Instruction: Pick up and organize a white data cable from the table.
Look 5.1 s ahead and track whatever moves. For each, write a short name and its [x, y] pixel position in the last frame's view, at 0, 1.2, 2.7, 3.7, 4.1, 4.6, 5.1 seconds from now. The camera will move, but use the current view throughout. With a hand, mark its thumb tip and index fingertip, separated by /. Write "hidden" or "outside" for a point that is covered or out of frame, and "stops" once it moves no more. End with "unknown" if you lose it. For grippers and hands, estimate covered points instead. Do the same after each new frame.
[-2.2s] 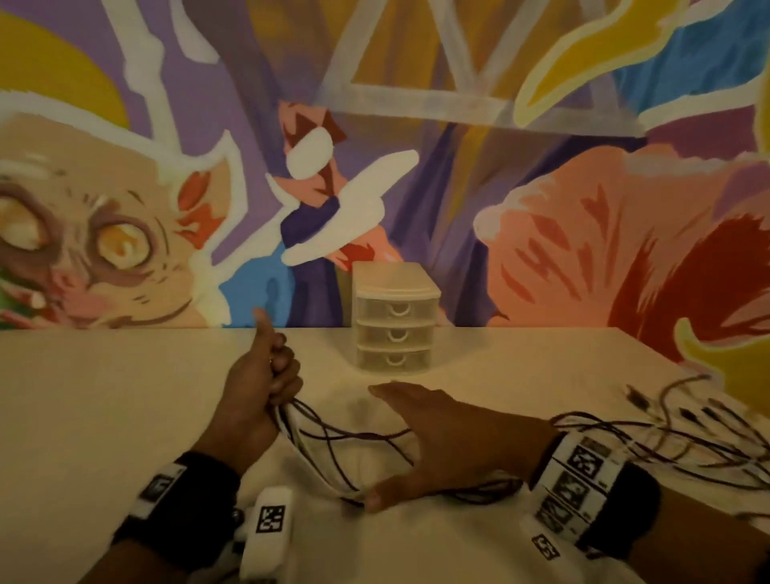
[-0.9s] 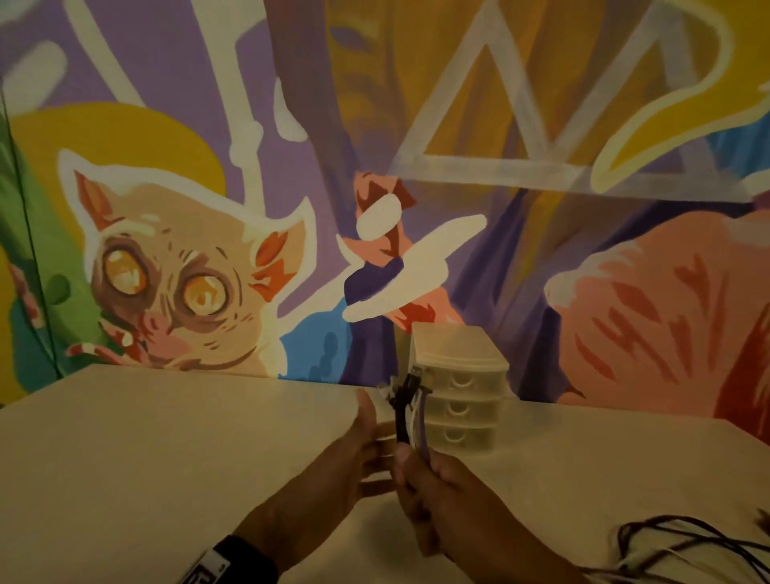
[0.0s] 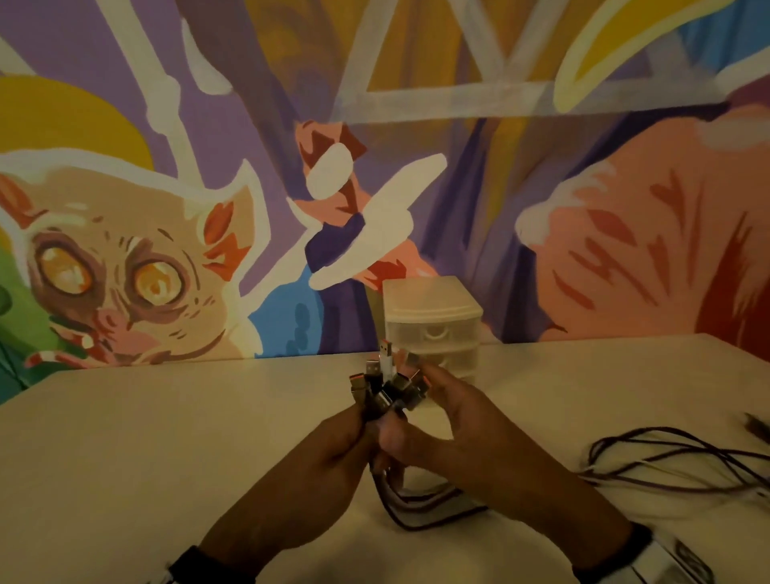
bundle of black and white data cables: [391, 470] [395, 491] [432, 386] [429, 423] [418, 422] [407, 443] [420, 382]
left hand: [385, 399]/[406, 421] [410, 407]/[414, 429] [354, 343]/[318, 376] [400, 402]/[387, 439] [396, 395]/[386, 428] [414, 395]/[393, 455] [401, 377]/[400, 405]
right hand: [371, 437]/[375, 360] [364, 432]/[409, 319] [562, 301]/[608, 347] [485, 365]/[474, 386] [462, 394]/[450, 358] [404, 436]/[436, 469] [440, 377]/[446, 421]

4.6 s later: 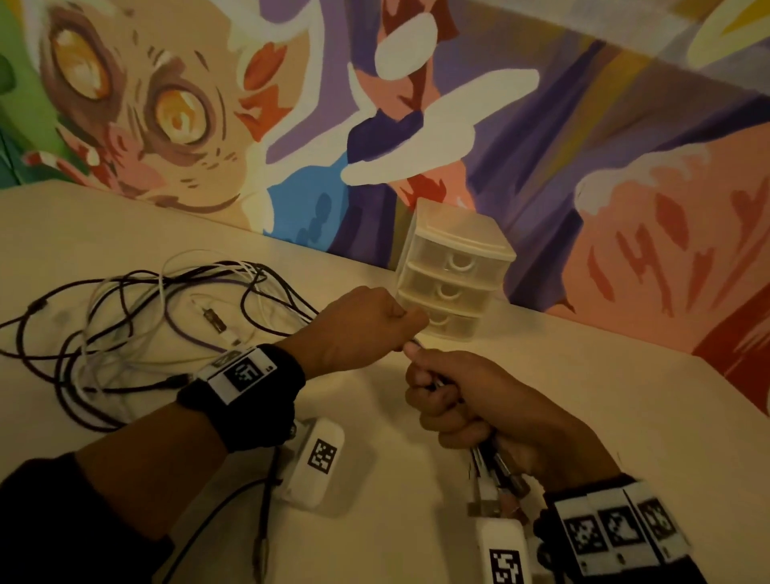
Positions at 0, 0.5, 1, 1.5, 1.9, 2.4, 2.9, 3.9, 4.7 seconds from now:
bundle of black and white data cables: [407, 349] [440, 296] [455, 280] [479, 279] [509, 286] [485, 277] [431, 297] [521, 285] [530, 313]
left hand: [425, 310]/[390, 356] [422, 286]/[410, 313] [430, 287]/[432, 299] [447, 296]/[426, 327] [464, 333]/[450, 353] [322, 254]/[318, 256] [293, 254]/[310, 213] [471, 282]/[455, 341] [458, 319]/[481, 294]
right hand: [407, 342]/[430, 379] [463, 298]/[457, 340] [495, 281]/[484, 322] [506, 274]/[466, 330] [484, 289]/[461, 316] [629, 285]/[623, 302] [572, 282]/[541, 286] [545, 298]/[546, 319] [577, 314]/[585, 327]

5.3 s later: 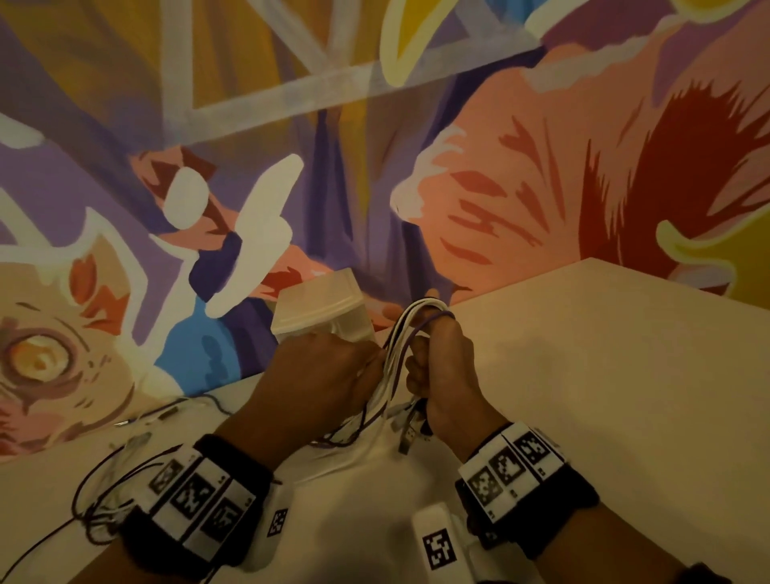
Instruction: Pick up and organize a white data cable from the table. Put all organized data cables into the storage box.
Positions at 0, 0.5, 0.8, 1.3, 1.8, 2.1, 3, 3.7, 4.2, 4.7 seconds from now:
bundle of black and white data cables: [397, 349] [392, 336] [402, 335] [420, 337] [377, 331] [396, 343] [384, 351] [391, 356] [392, 394] [419, 399]
left hand: [386, 357]/[370, 368] [377, 290]/[398, 317] [397, 319]/[406, 364] [414, 364]/[411, 398] [377, 348]/[378, 388] [370, 367]/[375, 401] [366, 363]/[365, 392] [363, 366]/[375, 388] [381, 382]/[382, 415] [399, 415]/[369, 449]
right hand: [426, 303]/[411, 334] [420, 319]/[410, 337] [425, 319]/[414, 339] [429, 337]/[402, 337] [396, 296]/[369, 337] [420, 296]/[399, 329] [387, 315]/[371, 335] [382, 319]/[383, 341] [419, 319]/[405, 353] [439, 324]/[452, 344]

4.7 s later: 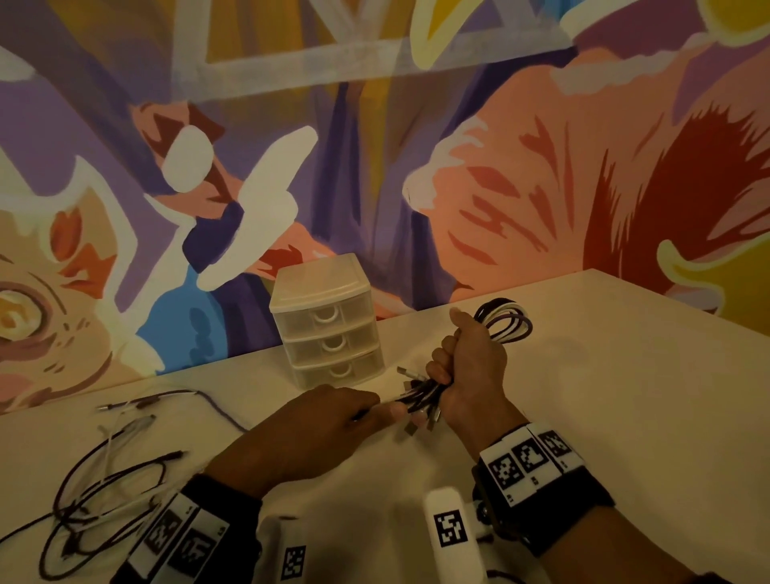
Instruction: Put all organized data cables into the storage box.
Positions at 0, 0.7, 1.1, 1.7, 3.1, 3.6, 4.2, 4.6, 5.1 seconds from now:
bundle of black and white data cables: [423, 393] [388, 408] [363, 436] [317, 414] [320, 410] [328, 404] [318, 401] [333, 355] [328, 376]
left hand: [404, 408]/[368, 440] [318, 388]/[303, 431] [325, 384]/[323, 398] [298, 402]/[283, 351] [337, 338]/[312, 395] [329, 341]/[305, 387] [321, 329]/[309, 369] [302, 360]/[316, 365] [269, 377]/[287, 407]
right hand: [448, 318]/[461, 339] [399, 322]/[426, 340] [360, 305]/[385, 367] [265, 464]/[314, 466] [301, 454]/[324, 463] [307, 432]/[323, 452] [275, 430]/[327, 457] [328, 377]/[360, 406] [327, 411]/[355, 425]

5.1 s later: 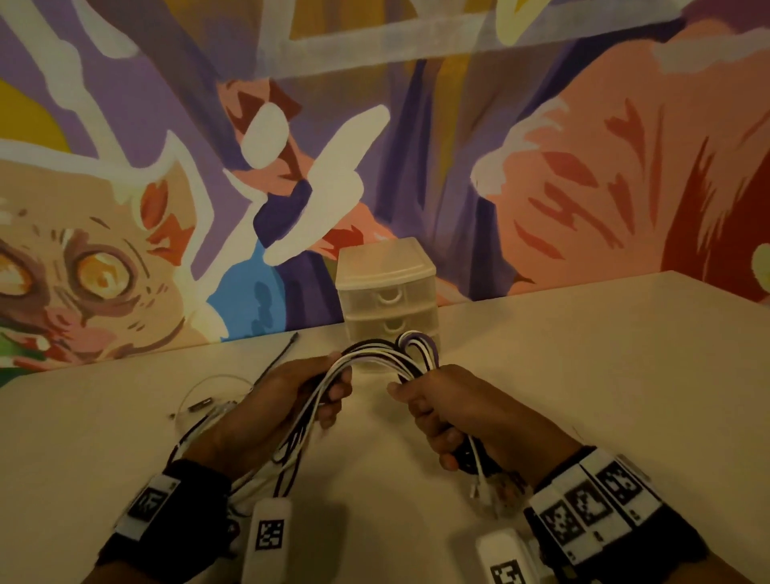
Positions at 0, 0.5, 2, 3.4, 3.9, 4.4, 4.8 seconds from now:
bundle of black and white data cables: [395, 356] [393, 358] [420, 324] [450, 367] [498, 352] [495, 361] [503, 360]
left hand: [336, 351]/[352, 383] [337, 344]/[340, 397] [387, 353]/[395, 416] [419, 397]/[416, 436] [376, 400]/[390, 393] [366, 452]/[366, 372] [510, 422]/[489, 376]
right hand: [391, 390]/[423, 406] [396, 387]/[431, 404] [443, 293]/[436, 376] [466, 299]/[443, 336] [594, 274]/[581, 300] [574, 268]/[548, 302] [570, 258]/[544, 298]

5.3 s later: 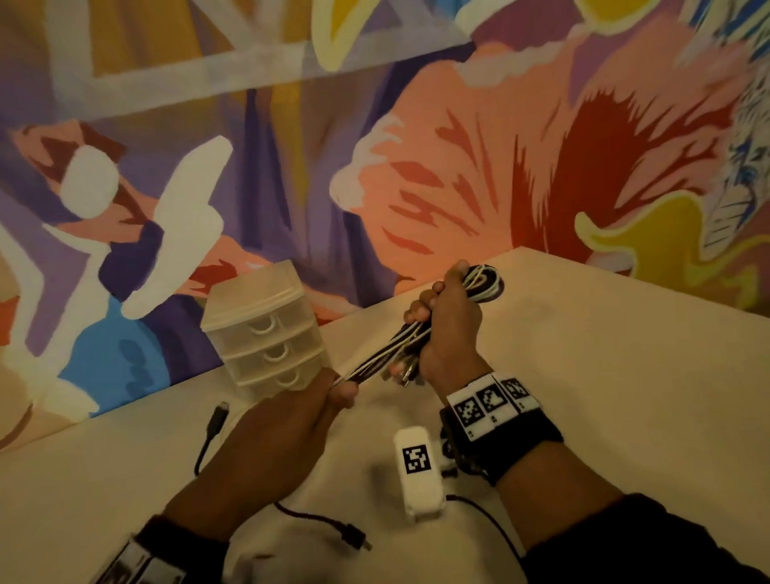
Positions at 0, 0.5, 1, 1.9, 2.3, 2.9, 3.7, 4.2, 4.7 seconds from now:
bundle of black and white data cables: [403, 344] [335, 410] [267, 459] [250, 418] [245, 442] [261, 388] [263, 395] [262, 395] [287, 349]
left hand: [351, 387]/[348, 404] [336, 448]/[280, 503] [247, 401]/[247, 430] [244, 463]/[258, 421] [225, 460]/[240, 447] [227, 411]/[240, 386] [212, 351]/[222, 411] [207, 334]/[213, 362] [216, 331]/[237, 385]
right hand: [456, 261]/[438, 290] [305, 295]/[321, 354] [227, 359]/[220, 463] [241, 486]/[218, 474] [230, 505]/[230, 493] [246, 411]/[247, 422] [239, 424]/[290, 446] [222, 383]/[258, 441] [252, 343]/[269, 402]

